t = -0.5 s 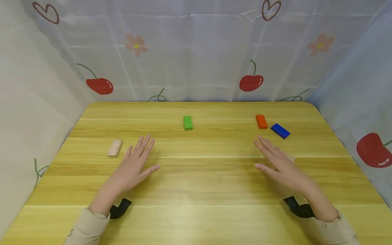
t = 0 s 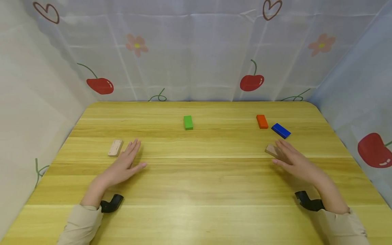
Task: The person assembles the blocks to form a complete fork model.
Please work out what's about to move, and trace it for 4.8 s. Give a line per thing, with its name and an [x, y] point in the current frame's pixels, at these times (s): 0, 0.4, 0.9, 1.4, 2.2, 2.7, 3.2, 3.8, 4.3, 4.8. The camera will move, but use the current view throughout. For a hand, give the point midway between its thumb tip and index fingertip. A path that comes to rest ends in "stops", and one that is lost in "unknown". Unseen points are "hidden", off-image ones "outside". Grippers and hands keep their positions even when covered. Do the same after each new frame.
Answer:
long plain wooden block: [280, 154] [280, 154] [280, 154] [276, 151] [217, 150] [212, 152] stops
right hand: [276, 151] [283, 157] [289, 158] [287, 150] [222, 138] [213, 140] [212, 141] [215, 149] [213, 155] [213, 157]

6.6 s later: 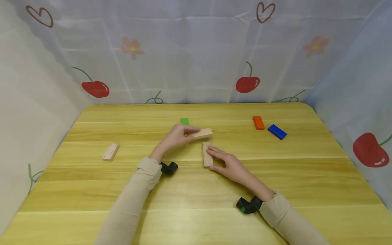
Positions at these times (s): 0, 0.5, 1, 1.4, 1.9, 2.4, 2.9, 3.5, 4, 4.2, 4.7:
long plain wooden block: [200, 134] [202, 136] [207, 139] stops
short plain wooden block: [110, 152] [110, 152] [110, 152] [110, 152] [110, 152] [110, 152] [110, 153] [112, 152] [122, 148] [139, 147] [181, 165]
left hand: [200, 134] [203, 136] [207, 139] [207, 138] [190, 136] [130, 137] [112, 149] [115, 151] [124, 148] [139, 147] [181, 165]

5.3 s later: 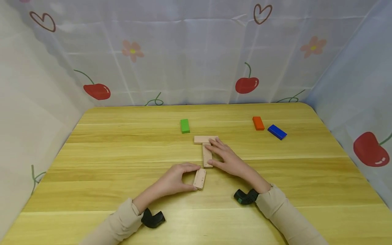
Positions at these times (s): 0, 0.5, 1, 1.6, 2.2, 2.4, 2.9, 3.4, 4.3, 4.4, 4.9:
short plain wooden block: [200, 179] [202, 177] [207, 177] stops
blue block: [277, 132] [277, 132] [277, 132] [277, 132] [277, 132] [277, 132] [277, 132] [278, 128] [230, 122] [226, 124] [221, 129]
left hand: [201, 178] [200, 175] [205, 176] [206, 163] unknown

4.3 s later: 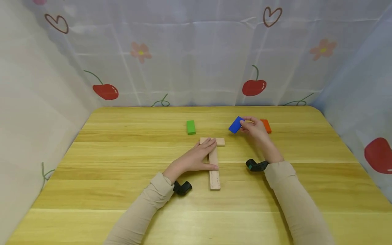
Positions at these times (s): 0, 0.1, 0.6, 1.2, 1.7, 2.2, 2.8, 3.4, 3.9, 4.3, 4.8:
blue block: [236, 125] [232, 127] [227, 132] stops
orange block: [266, 126] [266, 126] [266, 126] [266, 126] [266, 126] [265, 126] [264, 126] [265, 121] [250, 112] [225, 118] [213, 127]
right hand: [243, 119] [238, 121] [231, 125] [228, 126] [237, 119] [267, 121] [269, 128] [271, 120] [258, 112] [232, 113] [217, 120]

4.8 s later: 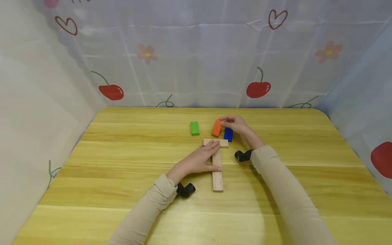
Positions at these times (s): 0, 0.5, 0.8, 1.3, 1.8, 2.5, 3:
right hand: [221, 121] [219, 124] [218, 125] [221, 124] [230, 138] unknown

